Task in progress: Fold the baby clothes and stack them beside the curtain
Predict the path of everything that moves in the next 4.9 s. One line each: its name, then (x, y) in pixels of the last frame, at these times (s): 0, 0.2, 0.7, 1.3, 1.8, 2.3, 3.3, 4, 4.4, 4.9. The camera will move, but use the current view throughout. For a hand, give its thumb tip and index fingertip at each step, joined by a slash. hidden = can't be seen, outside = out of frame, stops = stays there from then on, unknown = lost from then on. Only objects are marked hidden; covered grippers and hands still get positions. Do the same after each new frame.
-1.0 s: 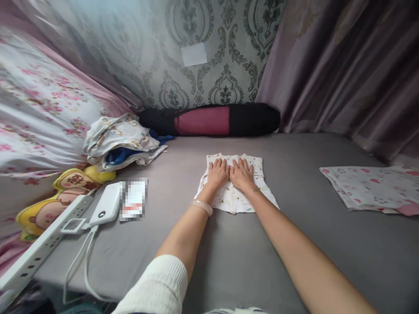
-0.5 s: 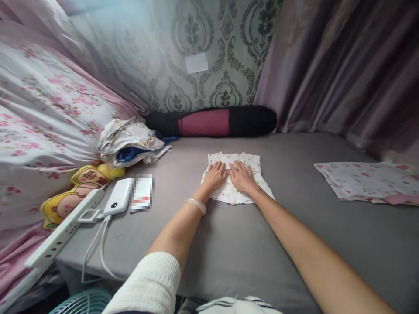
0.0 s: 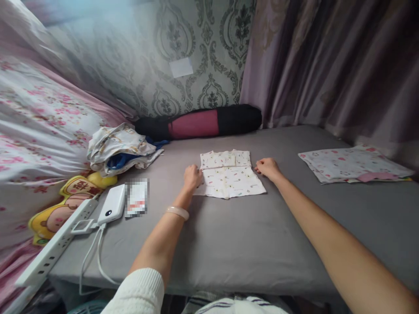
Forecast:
white patterned baby shirt: (228, 174) (227, 174) (227, 174) (227, 174) (227, 174) (226, 170) (226, 160) stops
right hand: (255, 163)/(253, 166) (252, 166)/(253, 169) (248, 166)/(250, 168) (252, 168)/(254, 168) (262, 190)/(254, 186) (254, 174)/(252, 173) (248, 151)/(247, 153) (249, 153)/(250, 155) (249, 152)/(251, 155) (237, 150)/(234, 149)

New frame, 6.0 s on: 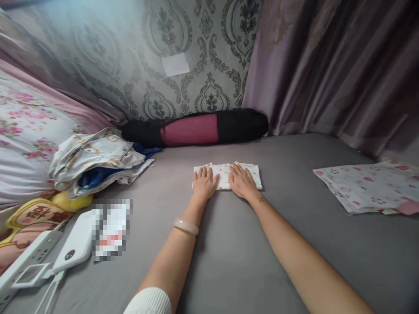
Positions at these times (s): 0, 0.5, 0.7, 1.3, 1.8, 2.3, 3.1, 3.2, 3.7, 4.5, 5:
left hand: (218, 176)/(211, 169) (208, 175)/(202, 169) (209, 175)/(202, 169) (214, 172)/(207, 165) (215, 175)/(207, 167) (222, 177)/(217, 168) (225, 177)/(224, 170) (222, 175)/(223, 170) (203, 173)/(207, 167) (194, 171)/(197, 164) (189, 172)/(187, 168)
right hand: (231, 176)/(230, 167) (243, 174)/(245, 166) (244, 174)/(247, 166) (239, 171)/(244, 164) (239, 173)/(243, 166) (229, 175)/(230, 168) (228, 177)/(226, 169) (228, 177)/(227, 168) (216, 176)/(218, 167) (209, 176)/(211, 167) (205, 176)/(207, 167)

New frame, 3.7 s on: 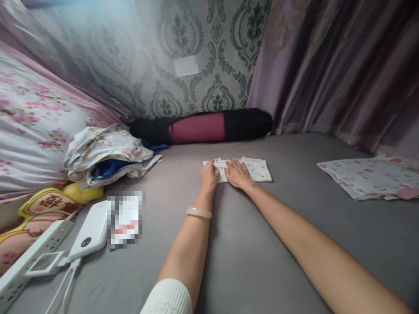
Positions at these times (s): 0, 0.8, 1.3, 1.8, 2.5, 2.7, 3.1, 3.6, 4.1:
left hand: (213, 167)/(216, 162) (204, 165)/(206, 159) (199, 166)/(197, 162) (196, 166)/(194, 163) (192, 165)/(189, 164) stops
right hand: (226, 169)/(227, 162) (219, 169)/(220, 162) (215, 169)/(216, 161) (211, 170)/(213, 163) (203, 170)/(205, 163) (210, 168)/(211, 162) (212, 170)/(213, 163) (223, 168)/(223, 161) (227, 168)/(227, 162)

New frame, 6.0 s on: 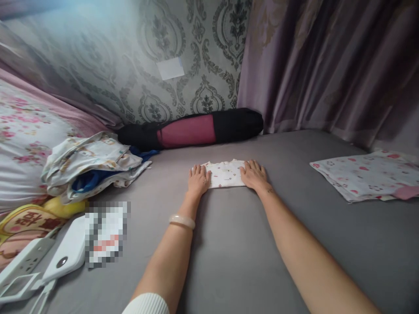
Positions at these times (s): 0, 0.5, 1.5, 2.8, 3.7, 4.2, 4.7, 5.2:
white patterned baby shirt: (226, 174) (226, 174) (224, 175) (226, 168) (229, 180) (228, 193) stops
left hand: (209, 172)/(205, 167) (220, 171)/(216, 164) (208, 170)/(210, 165) (200, 162)/(200, 161) (194, 186)/(200, 183) (193, 208)/(206, 201) (212, 215)/(207, 208) (213, 211)/(214, 213)
right hand: (242, 167)/(245, 162) (227, 169)/(227, 162) (237, 167)/(235, 165) (248, 160)/(245, 157) (263, 180)/(254, 179) (268, 200)/(252, 197) (244, 203)/(240, 202) (244, 208)/(238, 211)

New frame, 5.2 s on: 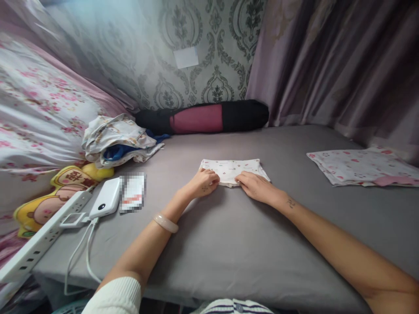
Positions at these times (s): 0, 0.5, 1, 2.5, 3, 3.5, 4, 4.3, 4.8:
left hand: (217, 183)/(218, 186) (225, 168)/(227, 165) (229, 170)/(228, 163) (214, 168)/(211, 163) (213, 166)/(214, 161) (208, 159)/(212, 162) (198, 154)/(204, 156) (193, 154)/(201, 155) (192, 154)/(200, 156)
right hand: (243, 183)/(238, 186) (234, 169)/(229, 164) (232, 172)/(229, 163) unknown

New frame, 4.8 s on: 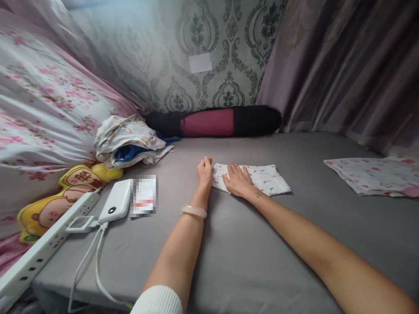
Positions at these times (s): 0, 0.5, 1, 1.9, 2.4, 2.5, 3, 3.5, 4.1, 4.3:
left hand: (206, 157)/(213, 159) (202, 157)/(210, 159) (199, 158)/(207, 160) (206, 157)/(213, 162) (212, 158)/(218, 164) (214, 159)/(219, 164) (220, 162)/(222, 166) (238, 177)/(238, 171) (244, 178)/(242, 170) (245, 179)/(242, 170)
right hand: (224, 175)/(228, 166) (221, 174)/(226, 166) (211, 173)/(216, 165) (222, 175)/(224, 166) (233, 174)/(233, 165) (234, 175)/(234, 167) (237, 174)/(235, 166) (246, 174)/(246, 166) (252, 176)/(252, 168) (252, 176)/(252, 168)

